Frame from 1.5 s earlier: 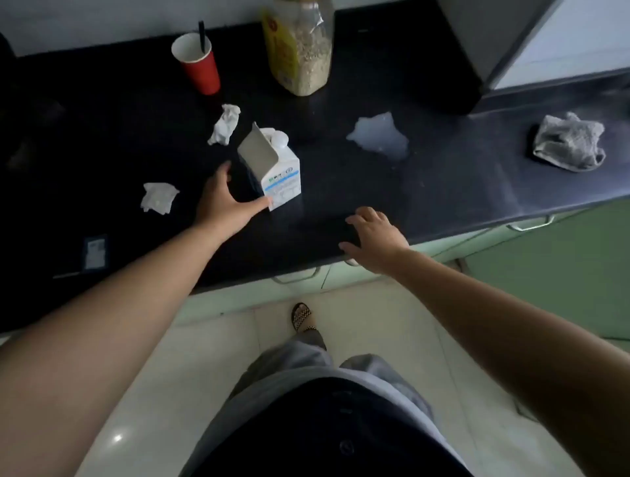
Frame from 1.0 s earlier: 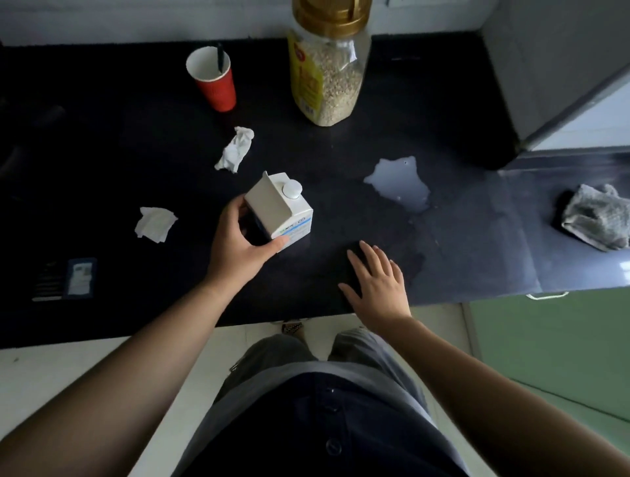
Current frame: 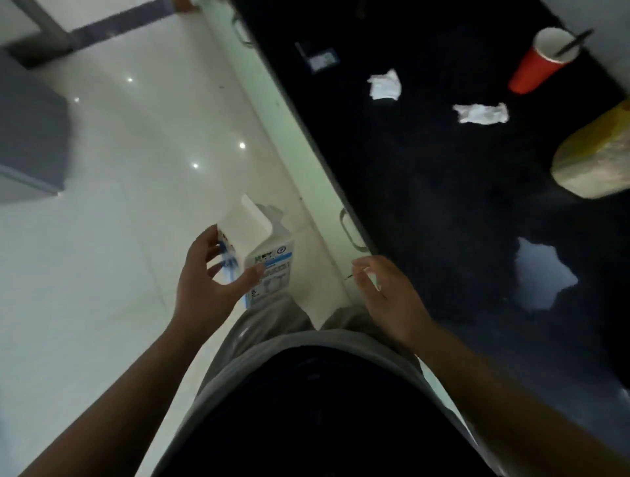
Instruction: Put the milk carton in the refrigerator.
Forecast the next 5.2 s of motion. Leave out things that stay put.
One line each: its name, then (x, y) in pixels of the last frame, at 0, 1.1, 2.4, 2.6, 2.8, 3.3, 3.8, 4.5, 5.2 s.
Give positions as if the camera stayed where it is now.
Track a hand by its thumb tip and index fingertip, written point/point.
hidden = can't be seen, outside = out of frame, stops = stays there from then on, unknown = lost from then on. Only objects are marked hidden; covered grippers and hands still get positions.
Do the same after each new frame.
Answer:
white and blue milk carton: (256, 252) outside outside outside outside outside outside outside outside
left hand: (260, 270)/(228, 228) outside outside outside outside outside outside outside outside
right hand: (353, 269)/(351, 263) outside outside outside outside outside outside outside outside

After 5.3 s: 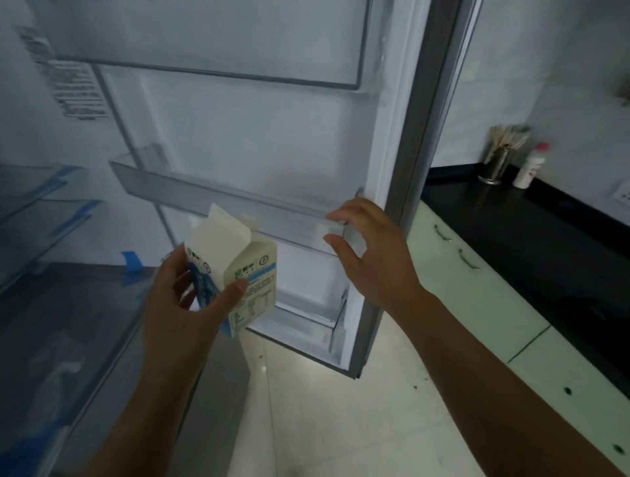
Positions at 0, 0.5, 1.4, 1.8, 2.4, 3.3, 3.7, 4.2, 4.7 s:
white and blue milk carton: (232, 269) (273, 236) (214, 267) outside outside outside outside stops
gray upper refrigerator door: (264, 167) (276, 153) (161, 180) (161, 180) (161, 180) (161, 180) (161, 180) (161, 180) (278, 127)
left hand: (241, 292)/(213, 249) (288, 243)/(258, 210) (270, 251)/(198, 240) (39, 242)/outside outside outside outside (267, 173)/(259, 155) (284, 201)/(278, 160)
right hand: (328, 233)/(329, 218) (357, 187)/(357, 178) (275, 192)/(259, 178) (66, 208)/(59, 199) outside outside (61, 168)/(60, 155) (302, 145)/(302, 136) (345, 181)/(340, 155)

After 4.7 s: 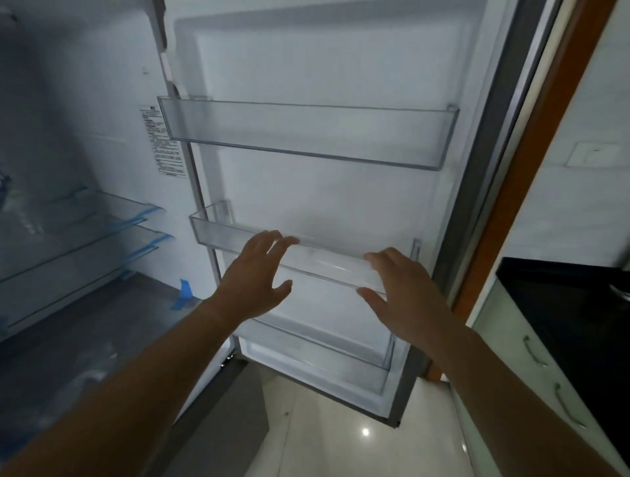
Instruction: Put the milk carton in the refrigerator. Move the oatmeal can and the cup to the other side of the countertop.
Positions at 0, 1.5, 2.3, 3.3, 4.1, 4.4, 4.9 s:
gray upper refrigerator door: (320, 202) (95, 250) (4, 215) (73, 445) hidden hidden hidden
left hand: (292, 284)/(296, 240) outside outside outside unknown
right hand: (353, 282)/(360, 250) outside/(15, 360) outside outside unknown

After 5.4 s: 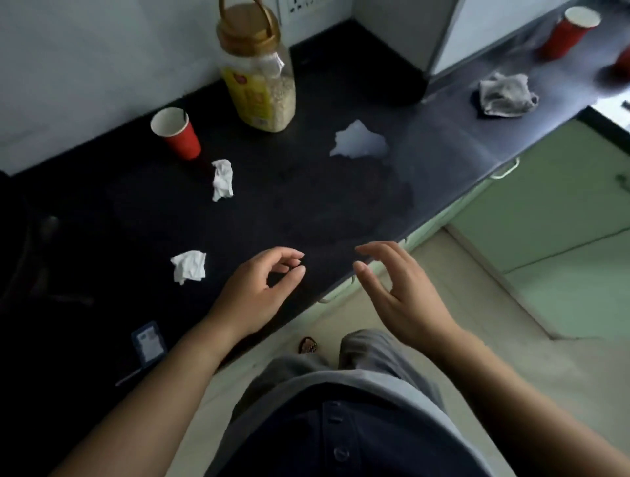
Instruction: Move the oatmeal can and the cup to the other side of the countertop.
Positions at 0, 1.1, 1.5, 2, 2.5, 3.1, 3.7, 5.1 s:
oatmeal jar with gold lid: (257, 77) (260, 110) (251, 112) (254, 123) (249, 119) (271, 175) (280, 417) outside
red paper cup: (177, 134) (177, 134) (177, 134) (178, 130) (189, 148) (246, 241) outside outside
metal spoon: (184, 119) (184, 119) (184, 119) (185, 123) (191, 124) (220, 200) outside hidden
left hand: (302, 270)/(306, 259) (264, 204)/(250, 193) (249, 184)/(237, 175) (193, 121)/(164, 99) (197, 130)/(173, 111) (251, 208)/(220, 202) outside unknown
right hand: (356, 263)/(354, 248) (232, 9)/outside outside/(213, 2) outside/(225, 18) outside/(224, 17) (253, 78)/(273, 78) outside unknown

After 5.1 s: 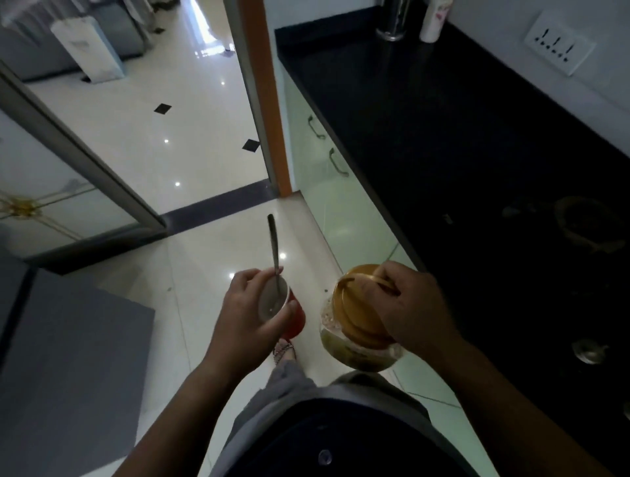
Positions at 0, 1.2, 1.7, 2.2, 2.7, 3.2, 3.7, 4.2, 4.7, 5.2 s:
oatmeal jar with gold lid: (360, 321) (387, 44) outside outside (434, 8) stops
red paper cup: (282, 308) (335, 15) outside outside (383, 3) (403, 26) (402, 34) (398, 35) stops
metal spoon: (275, 256) outside outside outside outside (403, 13) (398, 25) outside outside outside
left hand: (299, 302)/(280, 262) (341, 13)/(346, 17) outside outside (385, 8)/(396, 2) (404, 31)/(417, 23) (397, 46)/(420, 25) (391, 41)/(411, 25) (371, 41)/(381, 36) (362, 51)/(373, 45)
right hand: (356, 279)/(374, 293) outside/(400, 6) outside outside (399, 69)/(423, 69) (396, 76)/(419, 76) (400, 65)/(422, 64) (402, 19)/(411, 18) outside outside

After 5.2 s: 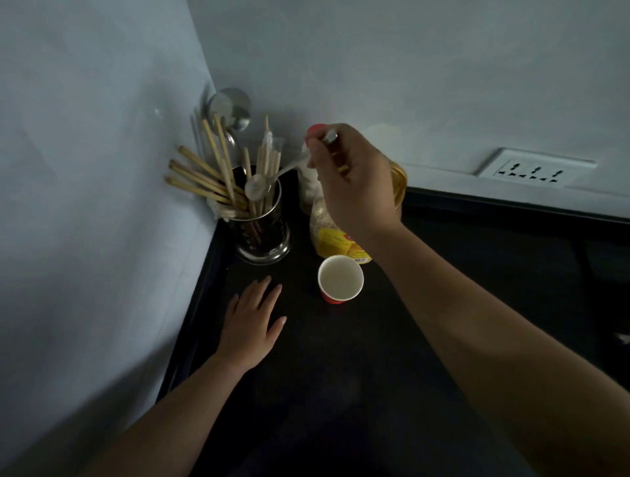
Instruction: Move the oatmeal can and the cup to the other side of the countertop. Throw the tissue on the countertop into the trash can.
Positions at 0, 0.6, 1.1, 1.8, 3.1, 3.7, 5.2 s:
red paper cup: (341, 279) (341, 279) (345, 281) (443, 236) (551, 362) hidden hidden
left hand: (282, 319)/(277, 286) (283, 316)/(277, 286) (298, 325)/(292, 294) (373, 318)/(365, 290) outside outside outside
right hand: (319, 141)/(313, 144) (300, 218)/(302, 197) (361, 275)/(360, 272) (444, 231)/(443, 229) outside outside unknown

